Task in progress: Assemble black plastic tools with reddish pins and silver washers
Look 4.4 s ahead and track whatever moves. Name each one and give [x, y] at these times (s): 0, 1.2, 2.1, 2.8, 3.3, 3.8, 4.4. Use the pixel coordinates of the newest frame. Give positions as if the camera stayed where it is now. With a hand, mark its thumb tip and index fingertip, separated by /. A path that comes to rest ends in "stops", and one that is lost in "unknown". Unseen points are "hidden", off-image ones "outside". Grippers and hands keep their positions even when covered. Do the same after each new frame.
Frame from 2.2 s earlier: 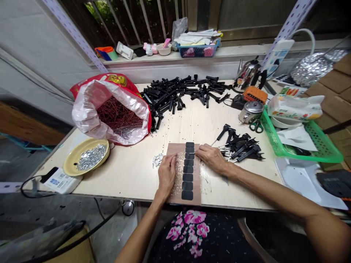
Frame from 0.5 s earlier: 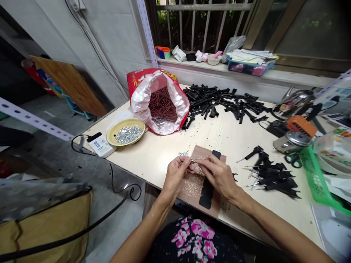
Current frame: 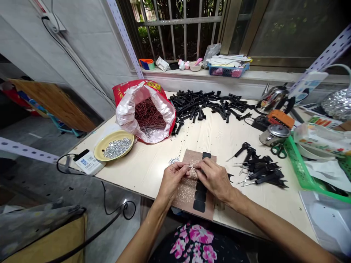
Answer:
black plastic tool with pin: [208, 171] [213, 175] [234, 179] [234, 185] [236, 151] hidden hidden
left hand: [189, 166]/[188, 164] [198, 168]/[196, 167] [195, 167]/[197, 162] [194, 167]/[196, 161] [190, 167]/[193, 162] [175, 152]/[178, 148] [166, 133]/[166, 134]
right hand: [198, 170]/[195, 168] [204, 173]/[200, 171] [211, 176]/[210, 180] [209, 187]/[210, 191] [233, 152]/[233, 153] [175, 124]/[175, 126] [175, 130]/[171, 131]

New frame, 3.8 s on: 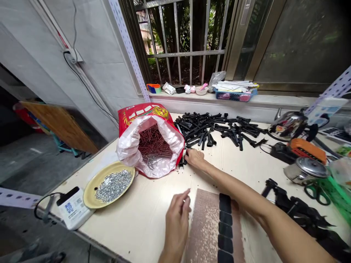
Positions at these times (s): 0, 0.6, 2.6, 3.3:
left hand: [190, 201]/[191, 191] [176, 168]/[175, 168] [182, 171]/[182, 167] [184, 164]/[183, 163]
right hand: [185, 153]/[185, 155] [185, 160]/[180, 161] [179, 174]/[178, 168] [206, 143]/[208, 140]

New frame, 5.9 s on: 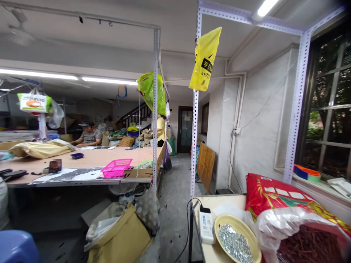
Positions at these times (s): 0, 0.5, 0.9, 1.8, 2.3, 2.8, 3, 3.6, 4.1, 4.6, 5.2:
bunch of black plastic tools: hidden outside outside outside [267, 262] outside outside outside outside outside outside
thin reddish pin: hidden hidden hidden hidden outside [305, 256] hidden hidden hidden hidden hidden
thin reddish pin: hidden hidden hidden hidden hidden hidden hidden [315, 262] outside [296, 256] hidden

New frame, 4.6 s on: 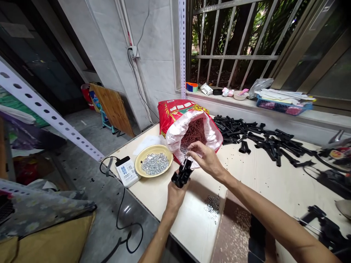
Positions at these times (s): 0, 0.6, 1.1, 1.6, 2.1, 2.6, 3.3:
bunch of black plastic tools: [183, 174] [177, 175] [181, 168] [177, 168] [176, 166] [173, 168] [187, 169]
left hand: [189, 178]/[185, 171] [188, 175]/[181, 169] [191, 173]/[187, 173] [190, 173]/[186, 174] [188, 170]/[184, 171] [187, 172]/[182, 171] [194, 175]/[191, 169]
right hand: [190, 153]/[188, 151] [195, 152]/[195, 156] [201, 146]/[202, 137] [197, 144]/[194, 144] [192, 151]/[190, 151] [192, 152]/[191, 152] [197, 151]/[195, 143]

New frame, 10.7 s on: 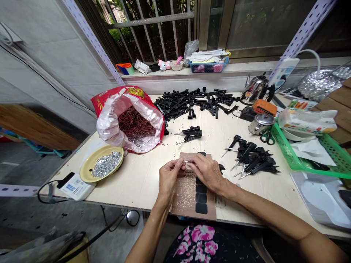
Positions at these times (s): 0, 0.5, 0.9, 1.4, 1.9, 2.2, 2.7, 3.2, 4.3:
black plastic tool with pin: [204, 166] [215, 169] [217, 156] [216, 156] [219, 176] [232, 180] [212, 137] hidden hidden
black plastic tool with pin: hidden hidden hidden hidden hidden hidden hidden [190, 132] [196, 163]
left hand: [183, 162]/[185, 162] [194, 165]/[196, 167] [188, 164]/[189, 158] [185, 164]/[187, 159] [186, 164]/[188, 160] [185, 165]/[188, 160] [184, 166]/[188, 162] [161, 173]/[163, 171] [170, 168]/[171, 168]
right hand: [191, 164]/[190, 163] [203, 168]/[199, 167] [209, 162]/[208, 166] [208, 167]/[208, 172] [206, 176]/[206, 179] [208, 181]/[207, 185] [200, 139]/[201, 139] [186, 131]/[185, 132] [180, 167]/[177, 167]

